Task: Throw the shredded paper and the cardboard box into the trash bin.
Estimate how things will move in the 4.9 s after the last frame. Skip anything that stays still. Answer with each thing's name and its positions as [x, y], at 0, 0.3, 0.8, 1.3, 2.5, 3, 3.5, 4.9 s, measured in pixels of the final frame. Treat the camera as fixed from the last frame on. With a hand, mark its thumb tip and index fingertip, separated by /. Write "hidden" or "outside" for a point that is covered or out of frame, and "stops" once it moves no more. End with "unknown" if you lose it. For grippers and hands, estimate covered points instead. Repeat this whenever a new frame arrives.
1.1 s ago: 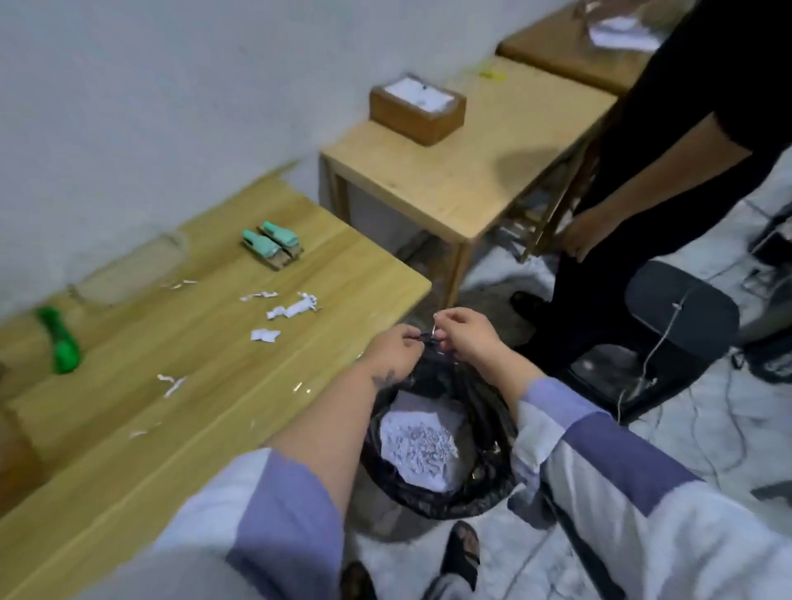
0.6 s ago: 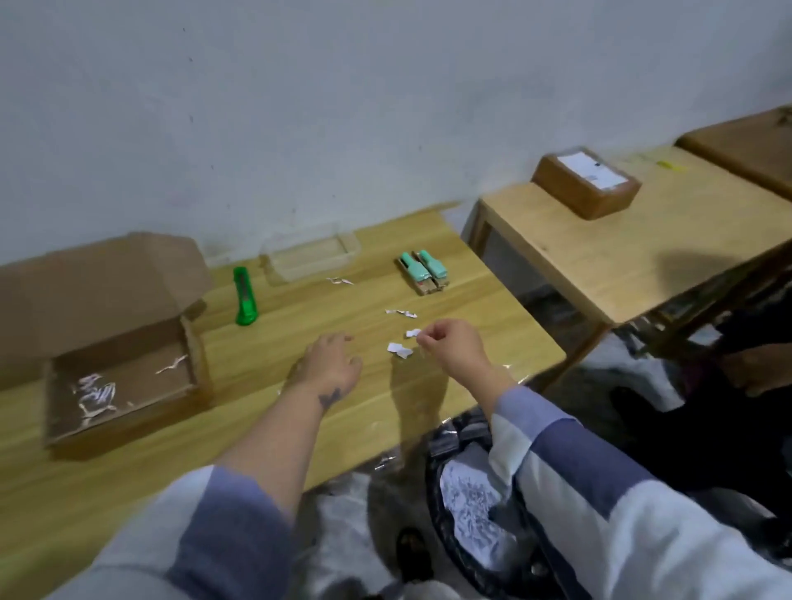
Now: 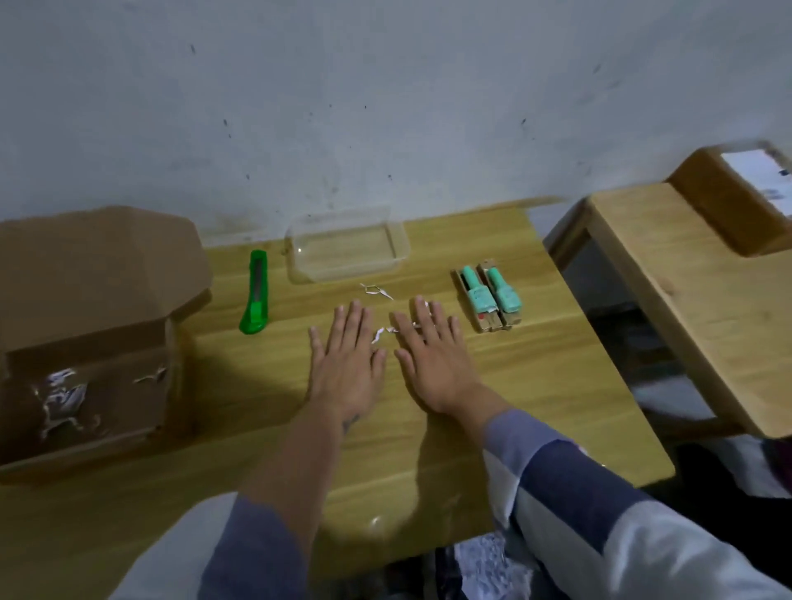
white shredded paper scraps: [386, 329] [394, 311] [464, 380] [484, 385] outside hidden hidden hidden
brown cardboard box with lid flap: [87, 359] [87, 359] [87, 359] [87, 359] [87, 359] [87, 359] [87, 359] [304, 313]
left hand: [381, 343]/[365, 304] [389, 316]/[386, 283] [461, 386]/[458, 346] [400, 407]/[400, 352] [445, 424]/[425, 371] [444, 427]/[425, 373] [379, 414]/[380, 382] [219, 484]/[171, 384]
right hand: [400, 348]/[398, 312] [410, 319]/[400, 290] [484, 401]/[472, 366] [417, 401]/[420, 367] outside/[613, 558] [649, 591]/[624, 546] [512, 439]/[482, 415] [299, 472]/[355, 367]

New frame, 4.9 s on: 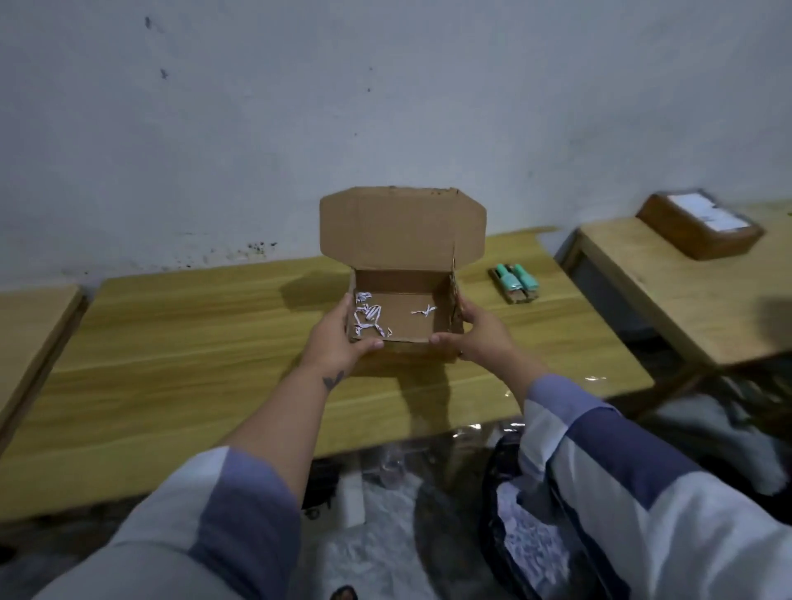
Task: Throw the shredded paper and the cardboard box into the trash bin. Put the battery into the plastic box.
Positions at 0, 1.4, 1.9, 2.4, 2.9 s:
brown cardboard box with lid flap: [403, 285] [534, 522] [547, 546] [534, 537] [534, 537]
left hand: [382, 347]/[353, 296] [563, 547]/[541, 502] [613, 540]/[603, 514] [556, 406]/[543, 387] [425, 280]/[398, 258]
right hand: [429, 339]/[454, 291] [594, 565]/[602, 548] [654, 564]/[650, 540] [639, 428]/[635, 403] [528, 300]/[549, 280]

